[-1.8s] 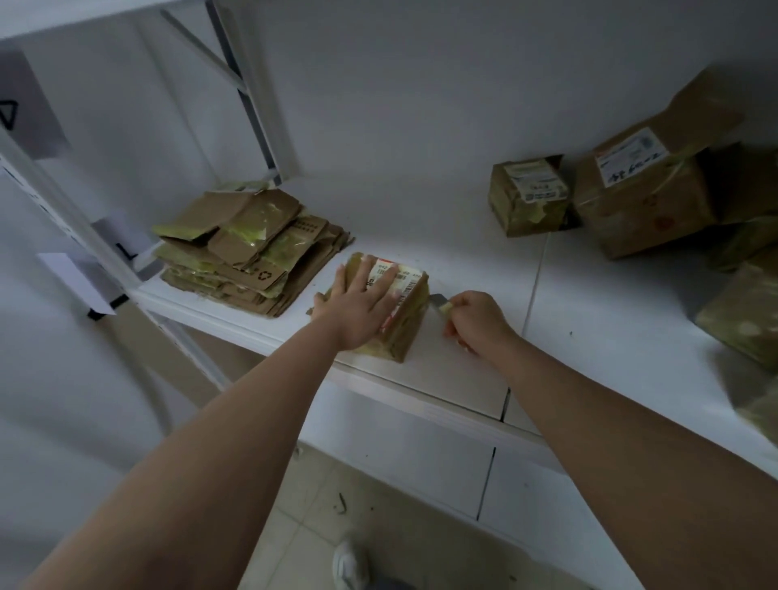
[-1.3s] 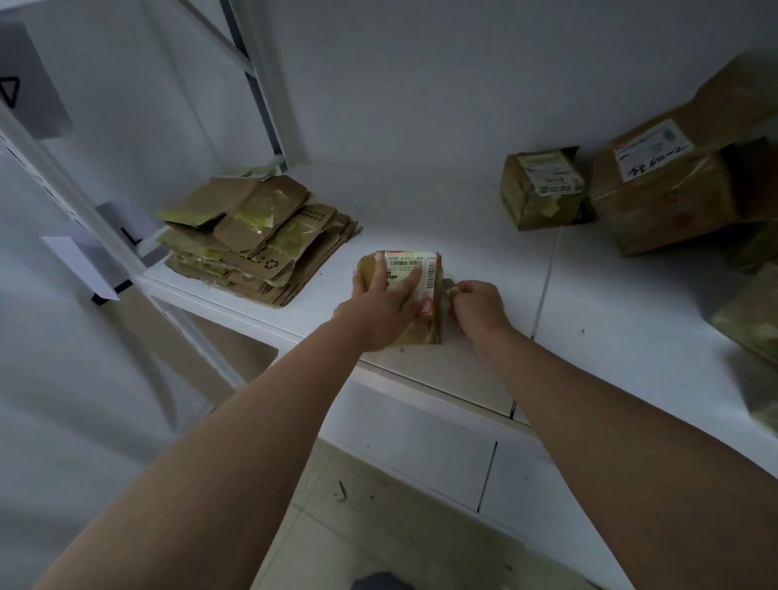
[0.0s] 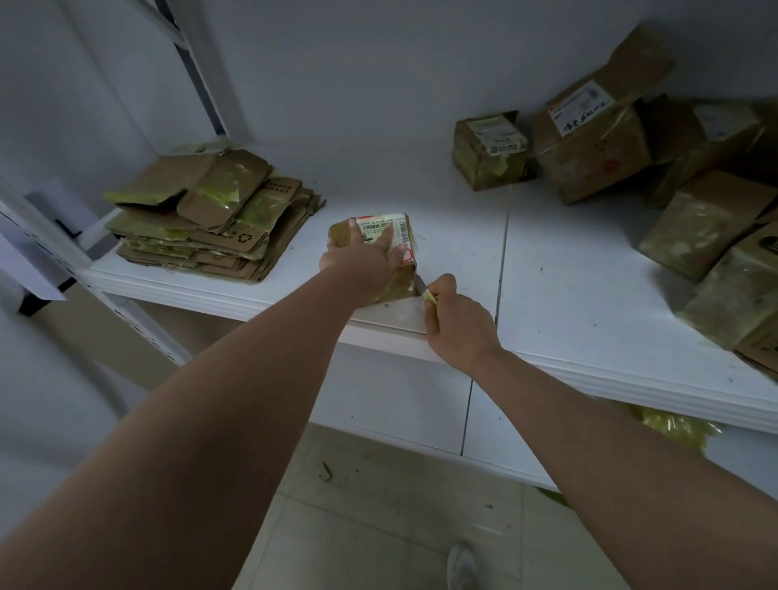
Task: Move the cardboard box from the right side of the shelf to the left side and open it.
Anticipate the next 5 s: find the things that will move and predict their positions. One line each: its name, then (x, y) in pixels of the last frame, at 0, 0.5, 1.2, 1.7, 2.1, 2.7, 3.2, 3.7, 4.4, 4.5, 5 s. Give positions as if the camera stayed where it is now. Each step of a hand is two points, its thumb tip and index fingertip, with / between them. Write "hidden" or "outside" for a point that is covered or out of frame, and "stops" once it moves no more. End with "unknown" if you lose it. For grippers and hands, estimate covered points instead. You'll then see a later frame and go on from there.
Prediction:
yellow utility knife: (429, 296) (442, 287) (458, 275) (436, 272) (423, 273) (439, 281) (425, 315) (401, 316) (409, 321) (412, 320) (387, 304)
left hand: (395, 245)/(384, 222) (397, 243)/(385, 224) (357, 285)/(377, 244) (370, 273)/(371, 237) (366, 274)/(367, 239) (364, 277)/(365, 238) (373, 269)/(371, 249) (369, 276)/(370, 246) (362, 283)/(361, 252) stops
right hand: (426, 298)/(433, 293) (441, 318)/(432, 284) (457, 278)/(458, 284) (433, 269)/(429, 268) (429, 273)/(422, 269) (439, 278)/(434, 265) (436, 308)/(408, 299) (411, 311)/(377, 288) (411, 312)/(382, 278) (414, 311)/(380, 282) (404, 304)/(385, 287)

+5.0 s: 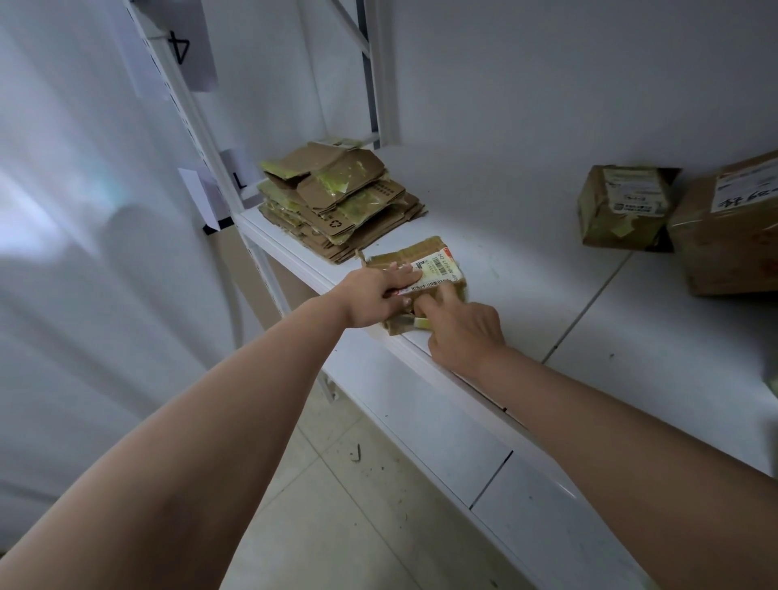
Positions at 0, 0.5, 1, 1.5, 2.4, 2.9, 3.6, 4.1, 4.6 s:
small taped cardboard box with barcode label: (416, 282) (420, 282) (414, 292) (414, 289) (439, 305) (442, 302) (438, 298) (433, 309) (428, 304)
yellow utility knife: (419, 324) (427, 346) (435, 351) (455, 345) (475, 338) (488, 300) (470, 320) (485, 334) (505, 327)
left hand: (404, 298)/(419, 270) (419, 303)/(425, 267) (401, 286)/(408, 261) (410, 322)/(412, 266) (430, 335)/(441, 287) (437, 292)/(431, 268) (428, 303)/(427, 282) (401, 356)/(419, 286) (391, 345)/(406, 284)
right hand: (435, 330)/(425, 307) (460, 354)/(438, 338) (455, 365)/(436, 347) (463, 351)/(453, 326) (464, 336)/(470, 320) (475, 298)/(479, 276) (455, 316)/(477, 289) (486, 334)/(474, 269) (466, 322)/(490, 282)

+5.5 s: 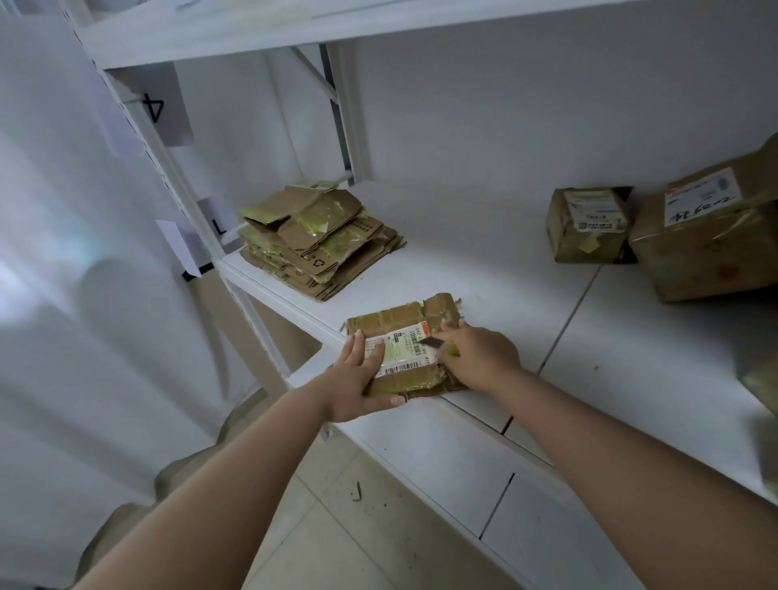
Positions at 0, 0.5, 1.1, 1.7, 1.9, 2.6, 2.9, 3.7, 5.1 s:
small taped cardboard box with barcode label: (405, 348) (474, 328) (494, 328) (471, 340) (472, 341) (473, 345) (473, 345) (486, 334) (283, 167)
yellow utility knife: (446, 348) (572, 291) (543, 287) (467, 330) (466, 330) (475, 338) (472, 338) (572, 313) (335, 166)
left hand: (401, 400)/(381, 337) (449, 360)/(441, 309) (476, 279)/(455, 238) (466, 339)/(456, 304) (465, 337)/(455, 306) (471, 341)/(456, 305) (473, 342)/(456, 304) (479, 320)/(435, 285) (264, 168)/(243, 130)
right hand: (435, 345)/(431, 331) (552, 272)/(543, 287) (539, 284)/(542, 266) (470, 326)/(485, 295) (470, 326)/(482, 297) (473, 338)/(481, 297) (473, 338)/(482, 296) (565, 312)/(559, 330) (316, 157)/(325, 179)

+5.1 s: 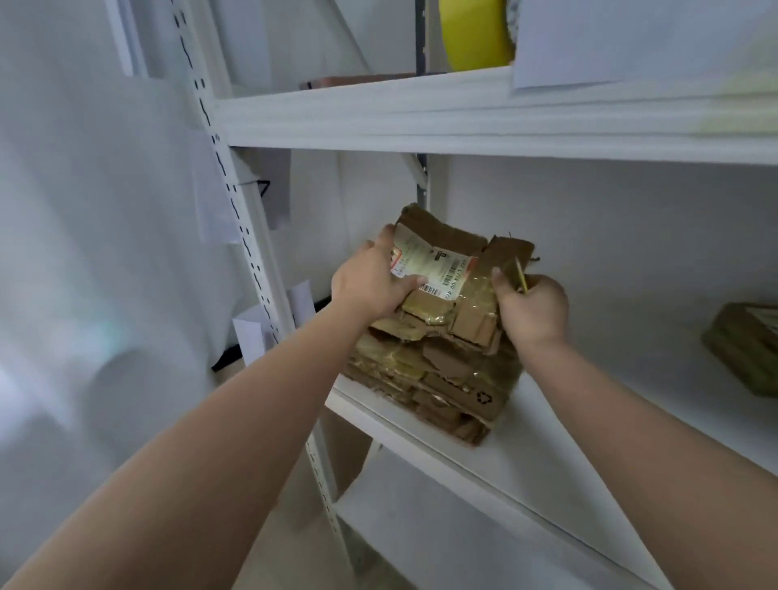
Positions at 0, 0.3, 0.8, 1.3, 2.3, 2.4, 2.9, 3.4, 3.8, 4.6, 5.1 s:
small taped cardboard box with barcode label: (452, 275) (451, 294) (451, 338) (449, 343) (451, 356) (449, 352) (449, 325) (444, 308) stops
yellow utility knife: (521, 277) (494, 295) (524, 306) (454, 325) (463, 334) (479, 322) (530, 343) (620, 383) outside outside outside
left hand: (424, 273)/(393, 225) (414, 284)/(394, 244) (423, 334)/(401, 298) (430, 310)/(425, 275) (443, 356)/(435, 312) (445, 355)/(435, 310) (444, 327)/(437, 306) (475, 304)/(478, 283) (679, 395)/(664, 365) outside outside
right hand: (496, 265)/(500, 291) (479, 279)/(484, 312) (509, 288)/(510, 312) (456, 331)/(456, 317) (454, 333)/(453, 324) (464, 314)/(452, 319) (520, 341)/(522, 344) (600, 385)/(579, 381) outside outside outside

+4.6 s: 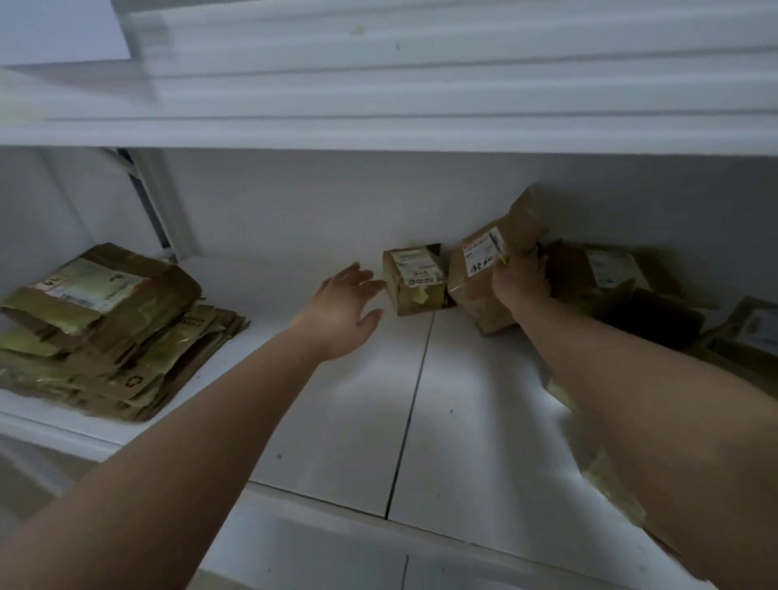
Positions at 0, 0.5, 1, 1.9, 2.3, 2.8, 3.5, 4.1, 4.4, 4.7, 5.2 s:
yellow utility knife: (502, 258) (489, 252) (435, 315) (442, 384) (435, 375) (422, 357) (365, 436) (422, 420) (413, 436) stops
larger cardboard box with handwritten label: (496, 268) (467, 240) (365, 363) (336, 355) (341, 355) (336, 361) (336, 353) (322, 356) stops
left hand: (380, 305)/(381, 273) (343, 297)/(336, 261) (289, 395)/(299, 347) (352, 381)/(317, 396) (351, 380)/(348, 355) (346, 393)/(349, 359) (346, 387)/(348, 357) (367, 395)/(380, 363) (397, 381)/(370, 362) (378, 376)/(380, 363) (363, 382)/(382, 360)
right hand: (497, 258)/(505, 240) (479, 237)/(470, 230) (420, 319)/(411, 320) (452, 395)/(441, 394) (439, 398)/(428, 389) (423, 372)/(412, 369) (367, 446)/(358, 452) (423, 420)/(413, 431) (411, 452)/(417, 446) (416, 438)/(422, 430) (423, 447)/(418, 419)

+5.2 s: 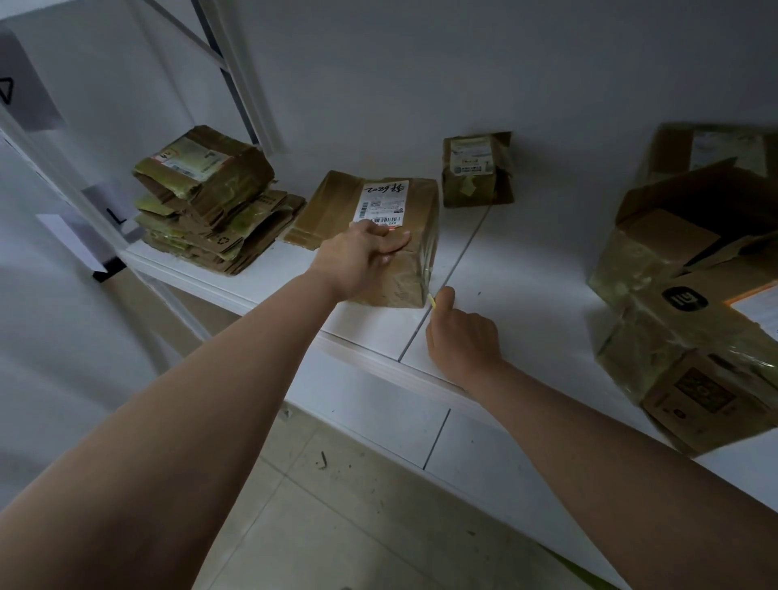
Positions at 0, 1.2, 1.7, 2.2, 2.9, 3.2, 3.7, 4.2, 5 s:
yellow utility knife: (433, 303) (441, 299) (435, 308) (457, 304) (452, 321) (415, 313) (403, 310) (414, 346) (477, 311)
larger cardboard box with handwritten label: (373, 235) (379, 248) (380, 249) (374, 244) (381, 246) (378, 245) (377, 245) (382, 257) (386, 248)
left hand: (389, 249)/(411, 233) (349, 285)/(347, 237) (367, 279)/(354, 230) (374, 275)/(355, 233) (361, 271)/(361, 234) (360, 268)/(361, 236) (363, 273)/(362, 231) (364, 273)/(362, 229) (376, 295)/(357, 247)
right hand: (440, 313)/(441, 291) (444, 308)/(444, 301) (438, 312)/(439, 303) (455, 310)/(462, 307) (454, 316)/(447, 308) (417, 315)/(396, 282) (404, 311)/(388, 291) (419, 346)/(399, 337) (472, 308)/(475, 308)

